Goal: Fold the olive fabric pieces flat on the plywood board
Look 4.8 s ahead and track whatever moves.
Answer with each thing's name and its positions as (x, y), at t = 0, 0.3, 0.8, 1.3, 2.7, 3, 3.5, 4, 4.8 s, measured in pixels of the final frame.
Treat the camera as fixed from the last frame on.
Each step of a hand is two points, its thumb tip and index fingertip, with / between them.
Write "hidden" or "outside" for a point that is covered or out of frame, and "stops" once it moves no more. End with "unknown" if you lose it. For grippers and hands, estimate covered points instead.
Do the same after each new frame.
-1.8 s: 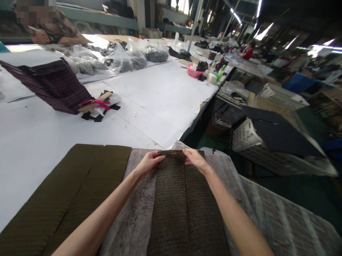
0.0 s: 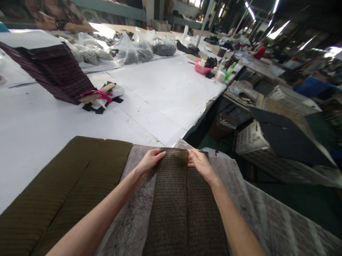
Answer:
long fanned stack of olive fabric pieces: (171, 198) (171, 199) (170, 207) (171, 206) (170, 208) (170, 206) (170, 207) (169, 208) (167, 220)
left hand: (168, 152)/(167, 158) (168, 153)/(169, 157) (169, 165)/(170, 155) (170, 168)/(172, 157) (169, 179)/(174, 172) (171, 187)/(173, 178) (169, 192)/(171, 183) (166, 199)/(168, 186) (161, 212)/(163, 195)
right hand: (187, 151)/(185, 155) (181, 166)/(181, 150) (183, 166)/(181, 156) (184, 167)/(183, 158) (182, 186)/(181, 173) (183, 190)/(183, 176) (181, 207)/(179, 190) (177, 225)/(175, 209) outside/(166, 244)

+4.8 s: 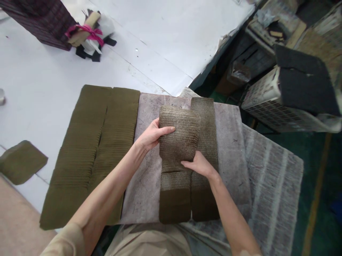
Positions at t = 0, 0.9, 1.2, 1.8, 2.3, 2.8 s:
long fanned stack of olive fabric pieces: (178, 139) (177, 144) (178, 150) (179, 155) (180, 156) (184, 174)
left hand: (174, 129)/(175, 123) (169, 136)/(171, 127) (172, 141)/(172, 132) (173, 143)/(173, 135) (174, 146)/(174, 136) (179, 166)/(180, 151)
right hand: (181, 161)/(178, 153) (180, 182)/(178, 174) (181, 195)/(180, 182) (182, 197)/(179, 187) (179, 202)/(179, 199) (176, 227)/(174, 222)

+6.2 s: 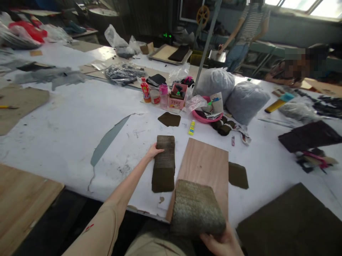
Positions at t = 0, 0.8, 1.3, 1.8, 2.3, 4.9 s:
long fanned stack of olive fabric pieces: (165, 162) (165, 151) (164, 149) (166, 147) (166, 148) hidden
left hand: (165, 151)/(163, 146) (164, 145)/(162, 141) (165, 142)/(162, 139) (166, 140)/(165, 136) (166, 141)/(164, 137) outside

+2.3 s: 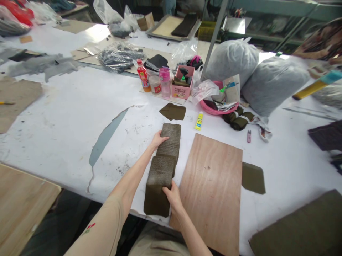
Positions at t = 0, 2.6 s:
left hand: (169, 138)/(167, 133) outside
right hand: (165, 189)/(164, 182) outside

